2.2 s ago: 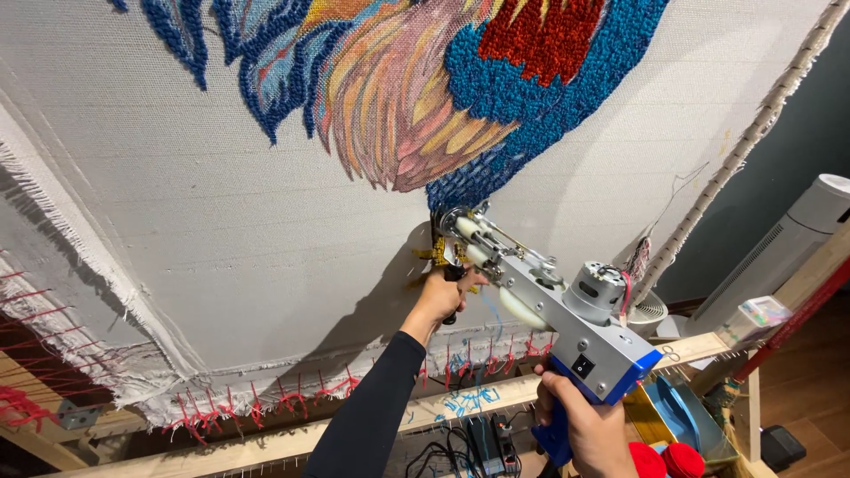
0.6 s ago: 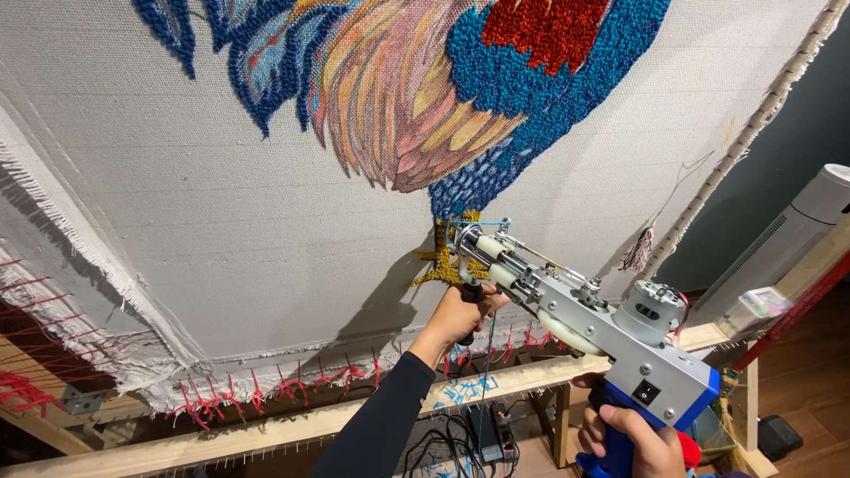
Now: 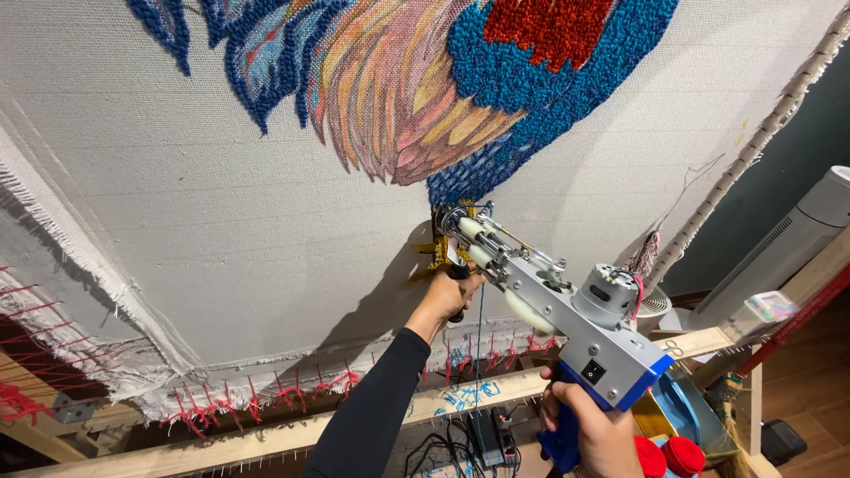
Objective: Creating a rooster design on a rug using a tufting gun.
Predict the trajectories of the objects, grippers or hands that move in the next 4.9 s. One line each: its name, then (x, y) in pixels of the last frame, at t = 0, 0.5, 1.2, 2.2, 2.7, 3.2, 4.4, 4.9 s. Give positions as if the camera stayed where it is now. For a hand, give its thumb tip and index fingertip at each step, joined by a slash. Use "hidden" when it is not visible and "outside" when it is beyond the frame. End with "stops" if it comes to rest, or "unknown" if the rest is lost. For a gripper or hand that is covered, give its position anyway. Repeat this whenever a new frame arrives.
silver and blue tufting gun: (558, 315) (575, 320) (629, 339) (650, 343) (631, 349) (633, 348) (624, 345) (622, 342)
left hand: (486, 276)/(484, 276) (494, 281)/(484, 288) (520, 287)/(521, 290) (451, 240)/(446, 243) (452, 235)/(440, 231) (448, 240)/(442, 240) (517, 312)/(508, 295) (515, 307)/(515, 311)
right hand: (558, 385)/(548, 373) (580, 394)/(577, 370) (642, 425)/(628, 394) (664, 441)/(647, 383) (650, 446)/(612, 403) (650, 445)/(630, 403) (645, 442)/(617, 405) (643, 434)/(627, 396)

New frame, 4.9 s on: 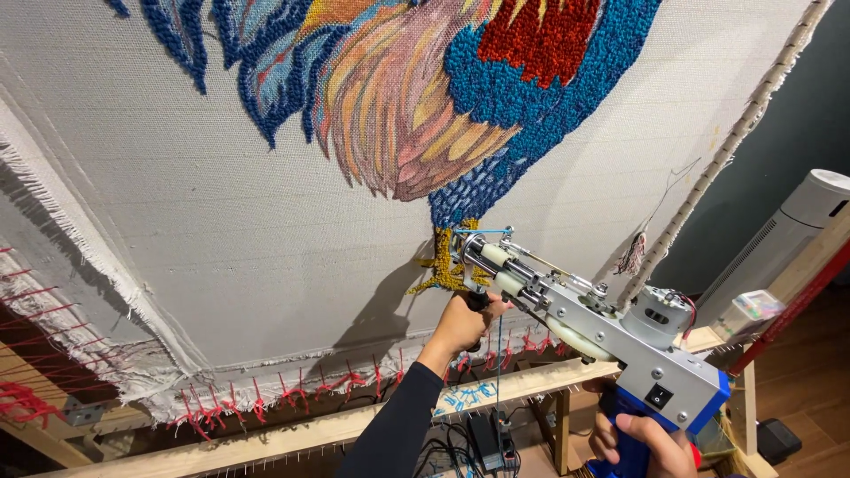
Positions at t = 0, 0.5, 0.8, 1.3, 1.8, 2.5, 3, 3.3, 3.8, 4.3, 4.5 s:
silver and blue tufting gun: (607, 335) (603, 332) (598, 330) (562, 317) (549, 308) (601, 327) (611, 335) (611, 337) (598, 331) (549, 314) (549, 314)
left hand: (507, 304)/(508, 309) (509, 303)/(501, 308) (507, 301)/(499, 304) (486, 283)/(479, 286) (482, 272)/(471, 285) (504, 292)/(502, 292) (516, 305)/(512, 314) (516, 309)/(512, 313) (509, 307)/(502, 306) (480, 279)/(480, 281) (474, 277)/(472, 276)
right hand: (627, 419)/(613, 386) (624, 415)/(597, 387) (617, 410)/(613, 365) (571, 391)/(566, 371) (548, 370)/(540, 366) (606, 405)/(589, 378) (624, 422)/(595, 392) (626, 423)/(596, 392) (609, 411)/(583, 384) (544, 379)/(532, 368) (541, 379)/(530, 372)

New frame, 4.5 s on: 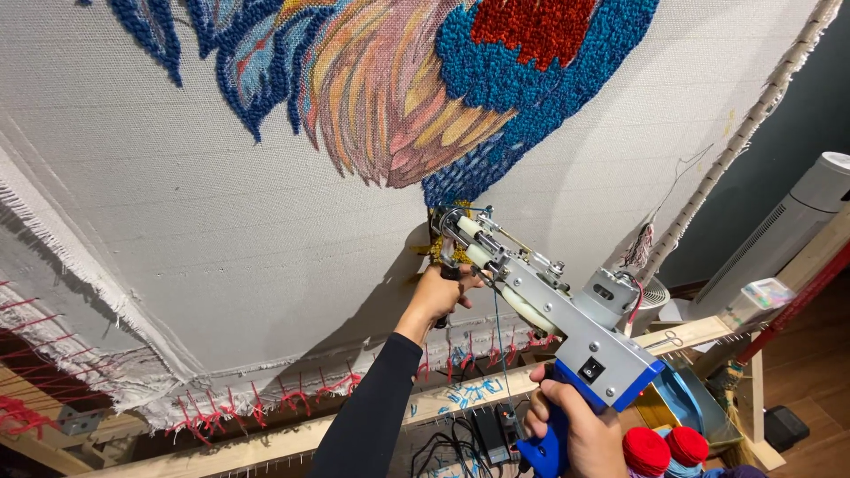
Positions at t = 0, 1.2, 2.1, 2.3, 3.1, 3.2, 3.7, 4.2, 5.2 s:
silver and blue tufting gun: (555, 313) (631, 338) (592, 329) (561, 314) (569, 318) (583, 320) (635, 332) (616, 334) (553, 314)
left hand: (475, 275)/(473, 274) (521, 290)/(519, 299) (504, 290)/(506, 293) (490, 276)/(486, 283) (493, 277)/(482, 283) (503, 282)/(493, 284) (525, 292)/(521, 288) (513, 298)/(514, 299) (487, 275)/(482, 276)
right hand: (549, 384)/(536, 377) (641, 428)/(618, 394) (604, 408)/(583, 384) (572, 395)/(575, 389) (573, 393)/(566, 373) (591, 401)/(587, 392) (649, 425)/(615, 394) (630, 423)/(601, 390) (547, 386)/(535, 370)

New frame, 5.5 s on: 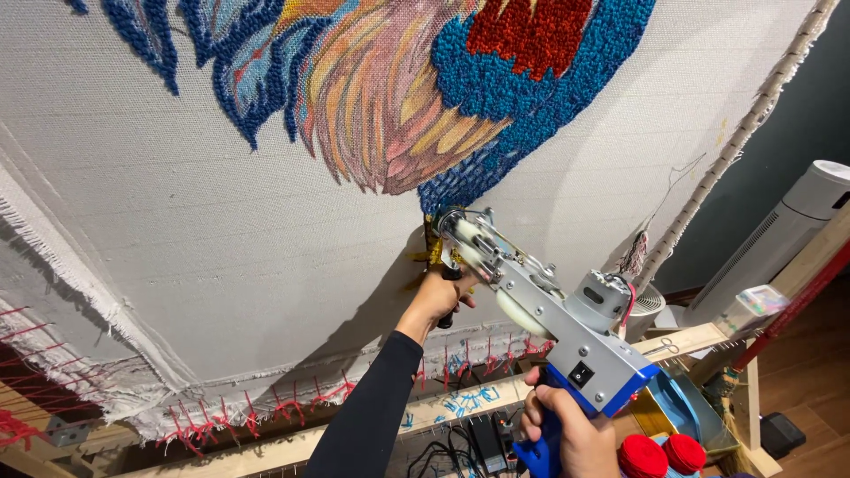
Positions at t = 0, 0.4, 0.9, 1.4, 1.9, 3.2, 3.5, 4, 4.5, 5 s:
silver and blue tufting gun: (549, 315) (563, 318) (630, 343) (648, 341) (656, 344) (659, 346) (660, 345) (655, 335) (656, 326) (666, 322)
left hand: (483, 278)/(480, 279) (493, 277)/(478, 286) (523, 301)/(521, 303) (451, 230)/(465, 233) (459, 246)/(455, 251) (450, 238)/(444, 241) (453, 237)/(440, 239) (454, 245)/(445, 248) (455, 250)/(449, 252) (447, 241)/(443, 243)
right hand: (542, 390)/(532, 380) (562, 396)/(544, 376) (648, 442)/(607, 398) (672, 436)/(624, 395) (676, 442)/(637, 399) (684, 437)/(638, 402) (695, 426)/(638, 400) (678, 439)/(633, 396) (688, 430)/(659, 388) (693, 427)/(654, 389)

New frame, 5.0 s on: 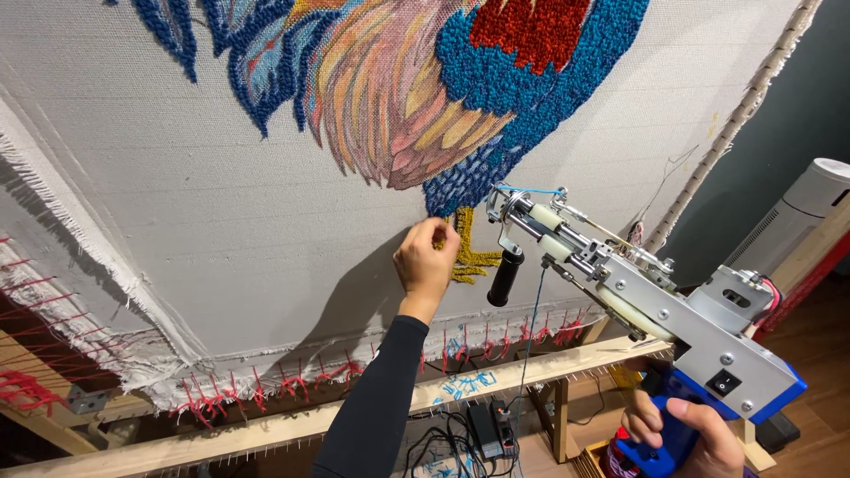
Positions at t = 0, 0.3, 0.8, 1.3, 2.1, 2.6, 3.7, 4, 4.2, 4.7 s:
silver and blue tufting gun: (656, 307) (655, 304) (667, 303) (677, 310) (686, 316) (685, 316) (640, 325) (620, 319) (612, 314) (602, 311)
left hand: (449, 226)/(444, 229) (449, 221)/(439, 220) (447, 239)/(441, 239) (445, 219)/(440, 220) (443, 232)/(438, 223) (461, 249)/(447, 240) (519, 301)/(525, 287) (513, 301)/(512, 302) (509, 300)/(506, 304) (501, 303)/(503, 305)
right hand: (678, 404)/(644, 371) (678, 401)/(646, 363) (692, 404)/(652, 362) (700, 413)/(656, 353) (711, 422)/(667, 363) (712, 423)/(660, 364) (668, 418)/(645, 374) (648, 405)/(630, 376) (638, 396)/(622, 369) (627, 392)/(609, 367)

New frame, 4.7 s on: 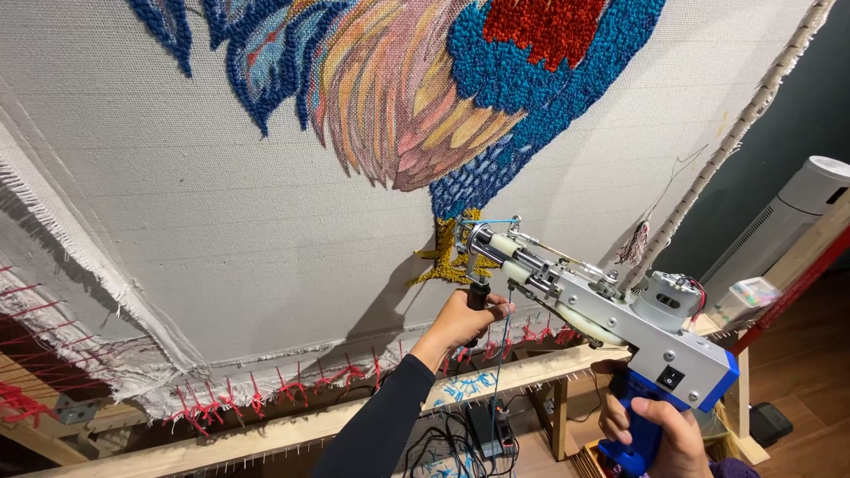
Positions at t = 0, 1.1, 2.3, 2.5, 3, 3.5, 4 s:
silver and blue tufting gun: (612, 317) (606, 313) (550, 302) (552, 297) (556, 295) (613, 310) (667, 312)
left hand: (508, 308)/(509, 309) (506, 304)/(505, 305) (466, 275)/(465, 277) (468, 272)/(466, 273) (470, 268)/(471, 270) (508, 285)/(501, 260) (535, 279)/(544, 281)
right hand: (641, 402)/(619, 375) (629, 399)/(613, 372) (536, 371)/(525, 362) (539, 369)/(526, 358) (544, 363)/(530, 356) (622, 401)/(589, 372) (689, 413)/(663, 367)

